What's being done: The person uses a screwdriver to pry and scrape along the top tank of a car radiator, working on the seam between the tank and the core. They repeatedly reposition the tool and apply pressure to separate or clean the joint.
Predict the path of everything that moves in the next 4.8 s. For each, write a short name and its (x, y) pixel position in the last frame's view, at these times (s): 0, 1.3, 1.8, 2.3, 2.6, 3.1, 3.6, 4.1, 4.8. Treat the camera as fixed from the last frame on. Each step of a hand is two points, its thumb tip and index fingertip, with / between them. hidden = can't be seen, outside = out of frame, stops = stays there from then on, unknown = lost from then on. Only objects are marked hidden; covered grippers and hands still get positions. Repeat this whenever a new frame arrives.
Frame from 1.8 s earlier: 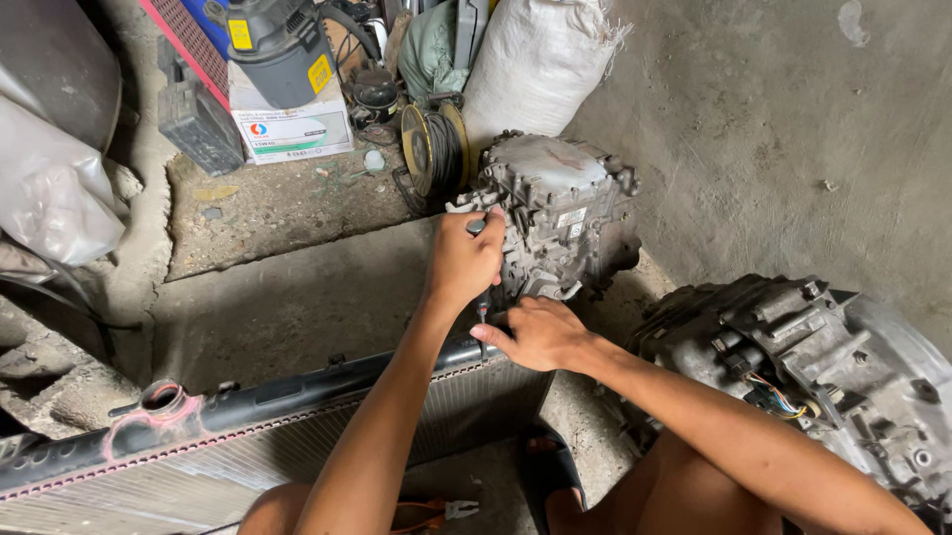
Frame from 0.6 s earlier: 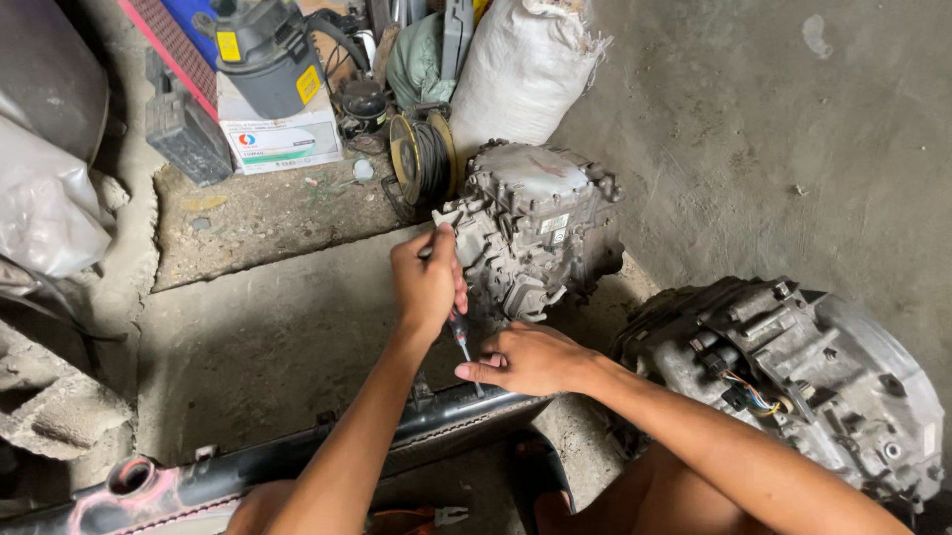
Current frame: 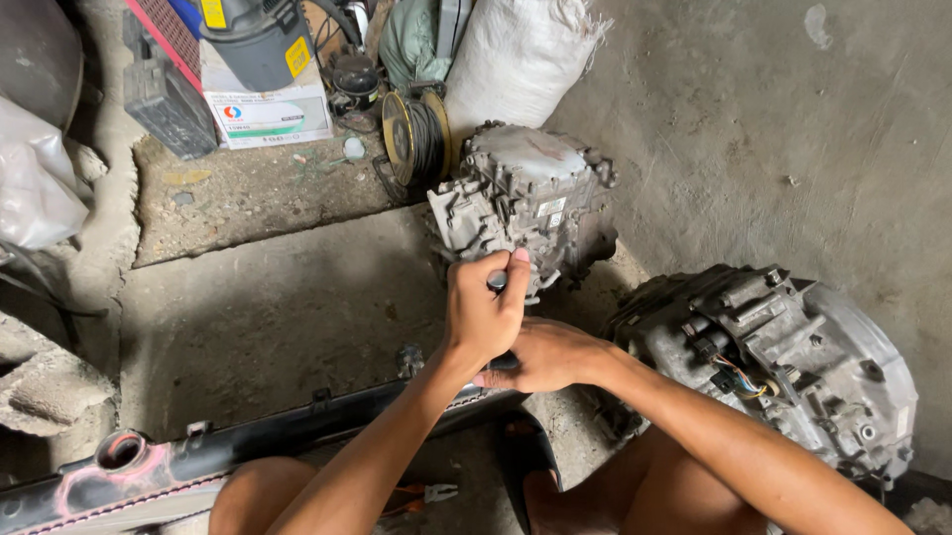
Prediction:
black and red screwdriver: (494, 309) (499, 309) (509, 331) (503, 316) (493, 316) (484, 310) (487, 302) (502, 315) (540, 383)
car radiator with black top tank: (283, 461) (270, 452) (267, 456) (269, 453) (268, 452) (266, 451) (269, 446) (268, 452) (266, 440)
left hand: (522, 254)/(517, 284) (526, 272)/(521, 300) (538, 294)/(524, 323) (529, 279)/(526, 304) (521, 261)/(518, 291) (511, 244)/(512, 278) (509, 240)/(506, 270) (530, 276)/(523, 309) (568, 348)/(549, 372)
right hand: (479, 392)/(476, 350) (512, 382)/(500, 377) (509, 370)/(510, 370) (510, 383)/(502, 375) (491, 389)/(480, 372) (477, 381)/(504, 361) (477, 377)/(470, 340) (518, 382)/(513, 378) (501, 365)/(486, 350)

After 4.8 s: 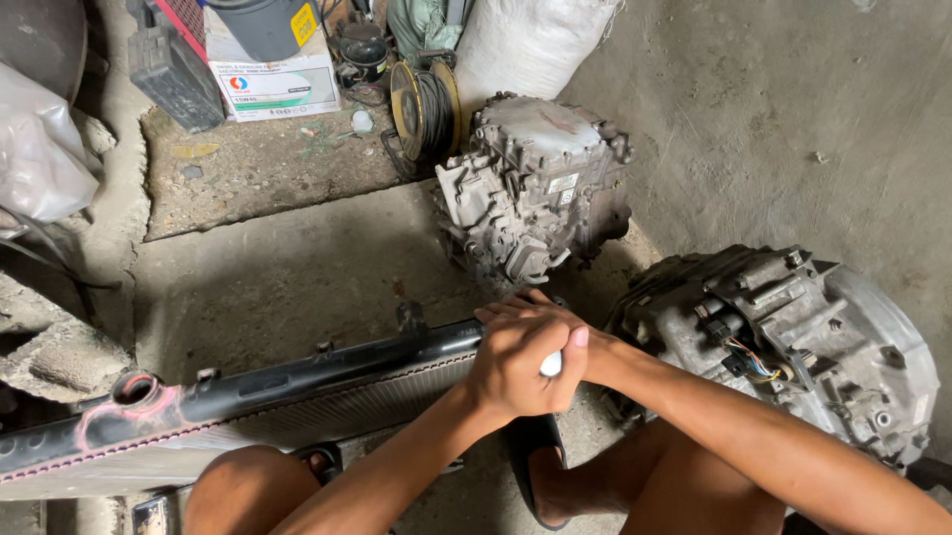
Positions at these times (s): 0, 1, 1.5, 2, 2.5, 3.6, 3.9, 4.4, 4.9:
black and red screwdriver: (546, 364) (534, 337) (548, 337) (513, 261) (516, 294) (518, 271) (550, 333) (544, 350) (538, 353)
car radiator with black top tank: (275, 415) (278, 410) (277, 404) (278, 406) (277, 407) (267, 391) (265, 390) (274, 386) (272, 389)
left hand: (575, 330)/(556, 353) (564, 306)/(543, 332) (578, 306)/(549, 335) (537, 226)/(530, 250) (541, 254)/(529, 286) (565, 253)/(535, 271) (592, 311)/(570, 328) (626, 378)/(602, 384) (619, 377)/(586, 392)
right hand: (507, 346)/(493, 330) (520, 336)/(504, 332) (500, 355)/(490, 314) (511, 341)/(507, 328) (513, 337)/(507, 321) (492, 306)/(494, 300) (490, 326)/(485, 266) stops

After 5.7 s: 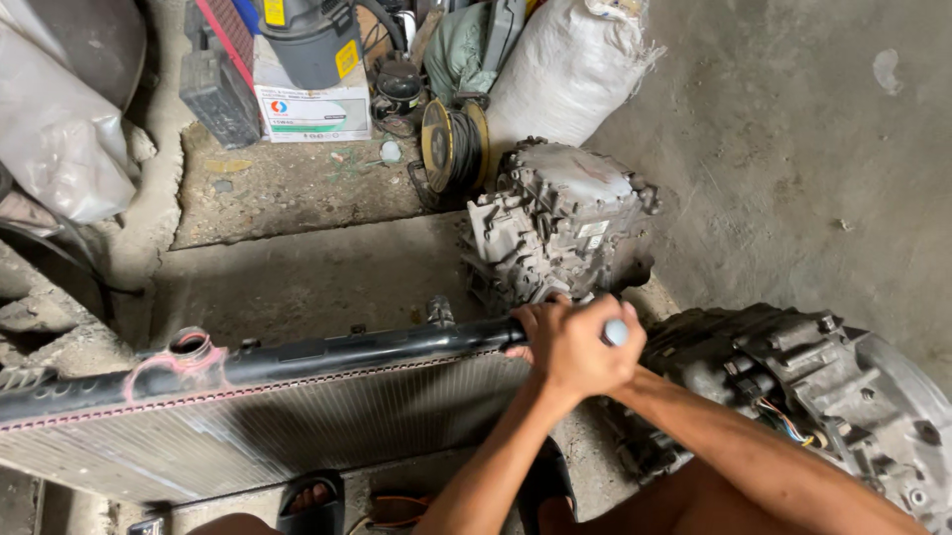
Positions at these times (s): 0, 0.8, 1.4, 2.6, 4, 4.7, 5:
black and red screwdriver: (598, 336) (529, 298) (594, 402) (569, 409) (520, 289) (504, 308) (584, 318)
car radiator with black top tank: (290, 412) (288, 418) (291, 414) (289, 419) (295, 432) (293, 462) (296, 460)
left hand: (633, 306)/(616, 333) (552, 274)/(540, 307) (629, 381)/(605, 400) (653, 444)/(624, 456) (539, 257)/(534, 287) (528, 276)/(535, 291) (511, 432)/(494, 347)
right hand: (514, 357)/(518, 323) (529, 353)/(524, 338) (521, 357)/(513, 309) (517, 373)/(515, 314) (519, 389)/(531, 341) (521, 358)/(511, 284) (564, 321)/(560, 292)

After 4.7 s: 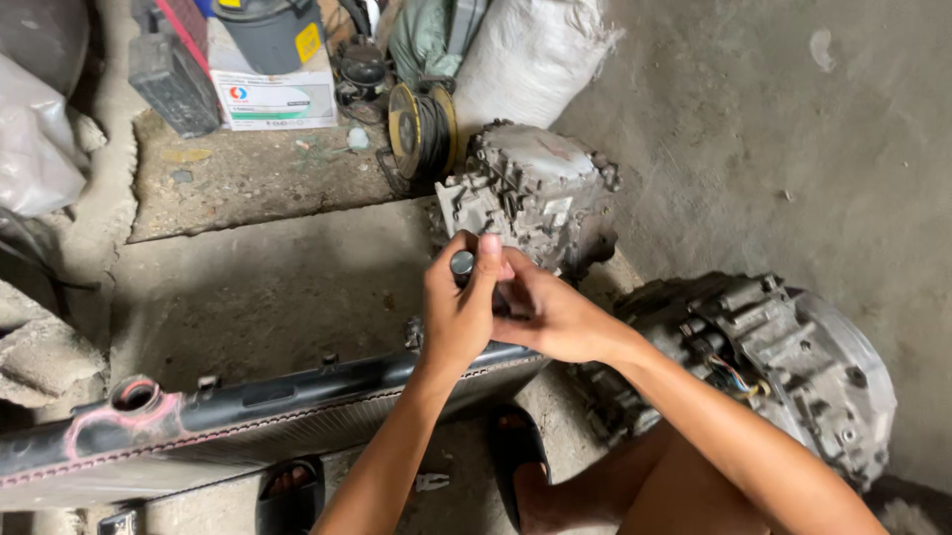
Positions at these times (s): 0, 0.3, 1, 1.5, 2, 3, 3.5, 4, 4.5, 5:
black and red screwdriver: (470, 278) (548, 286) (532, 292) (526, 287) (491, 254) (521, 266) (495, 256) (493, 269) (479, 249) (485, 258)
car radiator with black top tank: (268, 434) (271, 433) (264, 404) stops
left hand: (491, 245)/(500, 261) (484, 400)/(466, 322) (470, 348)/(450, 308) (481, 328)/(446, 308) (478, 320)/(440, 314) (483, 321)/(451, 299) (480, 318)/(449, 301) (480, 324)/(447, 300) (480, 313)/(451, 297) (485, 316)/(451, 296)
right hand: (488, 325)/(477, 256) (529, 289)/(525, 263) (568, 250)/(534, 286) (550, 254)/(526, 288) (515, 195)/(494, 230) (555, 225)/(528, 257) (525, 182)/(504, 217) (514, 222)/(493, 258) (486, 166)/(470, 208) (499, 197)/(480, 232)

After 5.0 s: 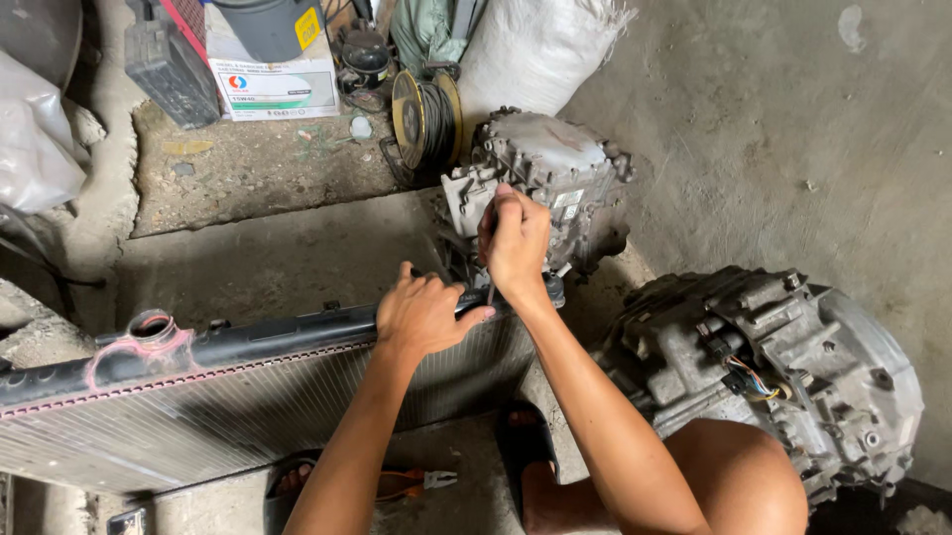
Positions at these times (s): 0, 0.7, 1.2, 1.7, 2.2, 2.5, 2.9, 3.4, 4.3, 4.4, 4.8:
black and red screwdriver: (494, 253) (496, 250) (496, 239) (501, 252) (500, 255) (495, 245) (493, 248) (486, 240) (513, 259) (507, 251) (501, 241)
right hand: (508, 189)/(489, 226) (513, 176)/(492, 211) (508, 151)/(491, 190) (528, 179)/(507, 218) (526, 185)/(505, 223) (521, 162)/(504, 204) (514, 163)/(496, 206) (495, 147)/(481, 188) (539, 202)/(514, 238) (529, 189)/(506, 227) (511, 153)/(495, 194)

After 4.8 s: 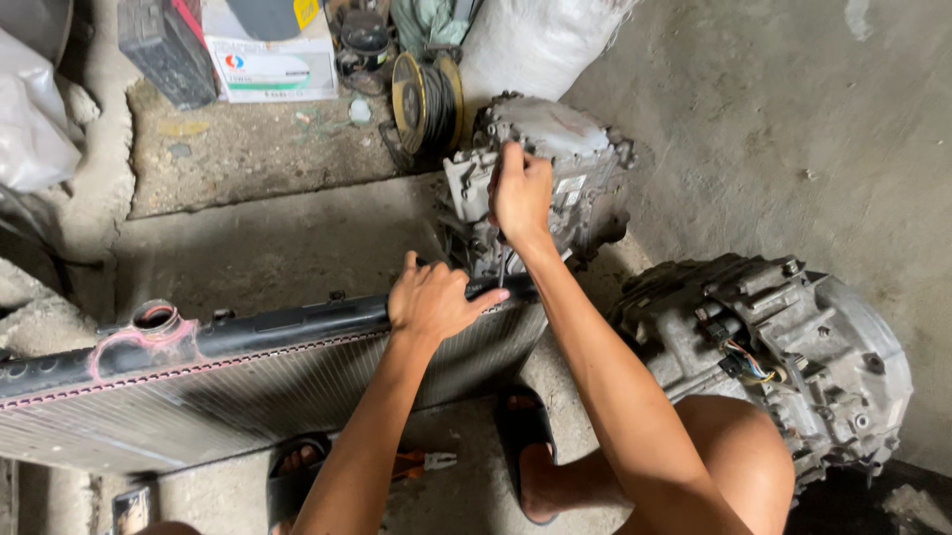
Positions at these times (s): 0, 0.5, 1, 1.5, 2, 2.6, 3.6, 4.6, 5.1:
black and red screwdriver: (504, 230) (512, 238) (508, 234) (525, 250) (518, 235) (511, 230) (508, 230) (517, 218) hidden
car radiator with black top tank: (277, 386) (274, 391) (274, 388) (275, 386) (274, 387) (275, 387) (275, 387) (274, 389) (348, 345)
left hand: (508, 298)/(454, 290) (510, 303)/(452, 294) (508, 300)/(451, 291) (510, 308)/(451, 297) (502, 298)/(458, 284) (506, 293)/(445, 294) (506, 295)/(446, 293) (494, 272)/(446, 300) (444, 271)/(432, 282)
right hand: (515, 141)/(499, 183) (529, 153)/(512, 199) (522, 143)/(507, 183) (550, 195)/(526, 234) (543, 162)/(518, 205) (526, 137)/(505, 178) (521, 137)/(502, 178) (533, 130)/(518, 171) (183, 323)/(225, 313)

